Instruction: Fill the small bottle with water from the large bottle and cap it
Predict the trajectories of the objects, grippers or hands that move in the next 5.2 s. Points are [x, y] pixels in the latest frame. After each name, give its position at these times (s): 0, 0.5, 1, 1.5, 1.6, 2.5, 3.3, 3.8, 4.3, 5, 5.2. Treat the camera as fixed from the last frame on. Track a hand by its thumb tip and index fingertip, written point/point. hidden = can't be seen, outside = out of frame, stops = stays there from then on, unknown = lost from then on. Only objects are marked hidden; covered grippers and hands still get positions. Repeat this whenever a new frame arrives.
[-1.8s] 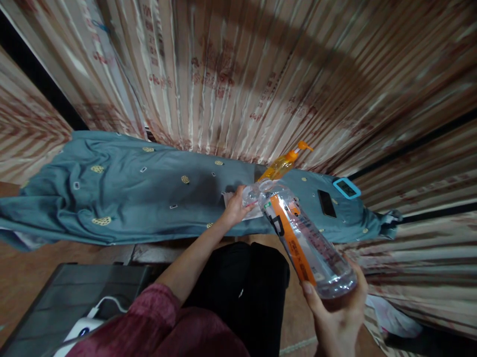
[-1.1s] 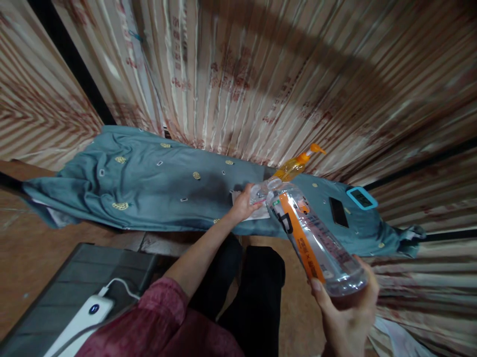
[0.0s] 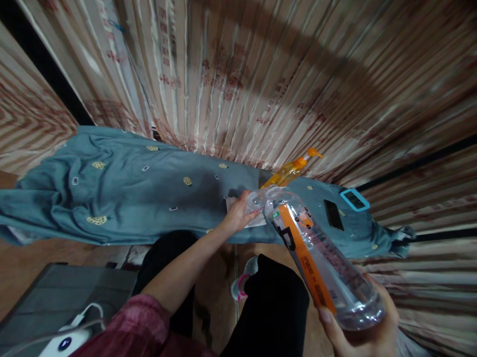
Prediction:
right hand: [316, 301]/[375, 278] [319, 298]/[377, 276] [317, 294]/[375, 271] [314, 298]/[375, 273] [315, 296]/[375, 273] [310, 298]/[370, 276] [313, 295]/[371, 273] [315, 294]/[372, 271] [317, 292]/[376, 268] stops

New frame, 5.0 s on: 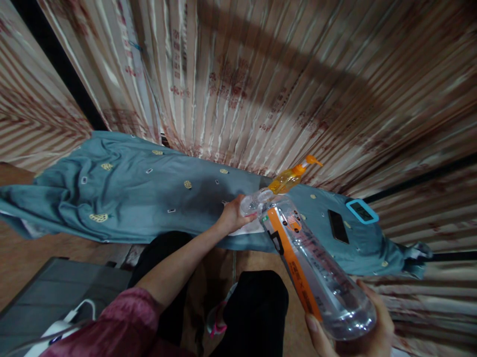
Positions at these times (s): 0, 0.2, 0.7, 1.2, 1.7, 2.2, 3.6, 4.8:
right hand: [306, 304]/[371, 283] [304, 303]/[371, 282] [303, 307]/[369, 287] [302, 308]/[373, 289] [300, 309]/[371, 292] [300, 306]/[367, 290] [298, 308]/[364, 289] [301, 305]/[374, 289]

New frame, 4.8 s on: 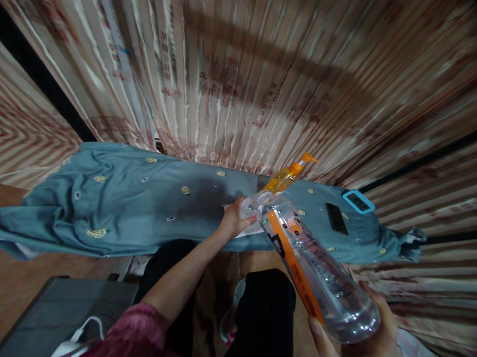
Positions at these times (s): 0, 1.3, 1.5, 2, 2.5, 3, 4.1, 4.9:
right hand: [308, 306]/[377, 285] [307, 309]/[373, 286] [305, 309]/[371, 288] [309, 314]/[360, 287] [306, 309]/[375, 287] [308, 306]/[376, 286] [305, 314]/[375, 291] [306, 316]/[369, 292]

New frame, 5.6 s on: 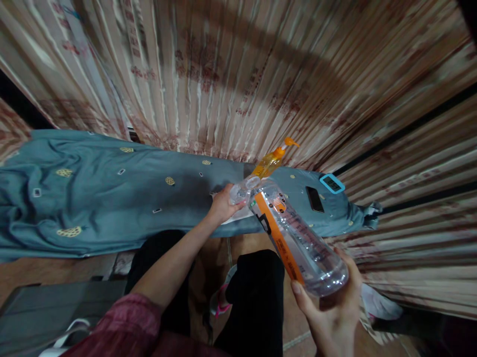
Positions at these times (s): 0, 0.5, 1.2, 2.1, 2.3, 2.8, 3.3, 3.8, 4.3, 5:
right hand: [292, 278]/[339, 250] [291, 280]/[341, 252] [293, 281]/[341, 251] [293, 281]/[341, 254] [293, 283]/[343, 255] [292, 282]/[342, 254] [291, 283]/[342, 256] [291, 282]/[343, 256] [294, 284]/[345, 258] [295, 284]/[345, 260]

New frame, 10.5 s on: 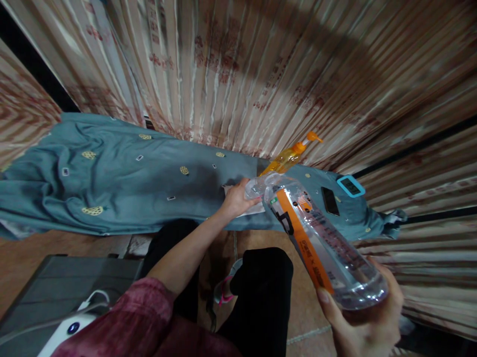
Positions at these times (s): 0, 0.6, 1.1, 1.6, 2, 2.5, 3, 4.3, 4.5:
right hand: [314, 281]/[380, 258] [315, 284]/[378, 259] [316, 282]/[377, 260] [316, 282]/[378, 257] [317, 284]/[378, 259] [319, 284]/[377, 259] [320, 285]/[374, 259] [323, 274]/[381, 251] [323, 275]/[380, 252]

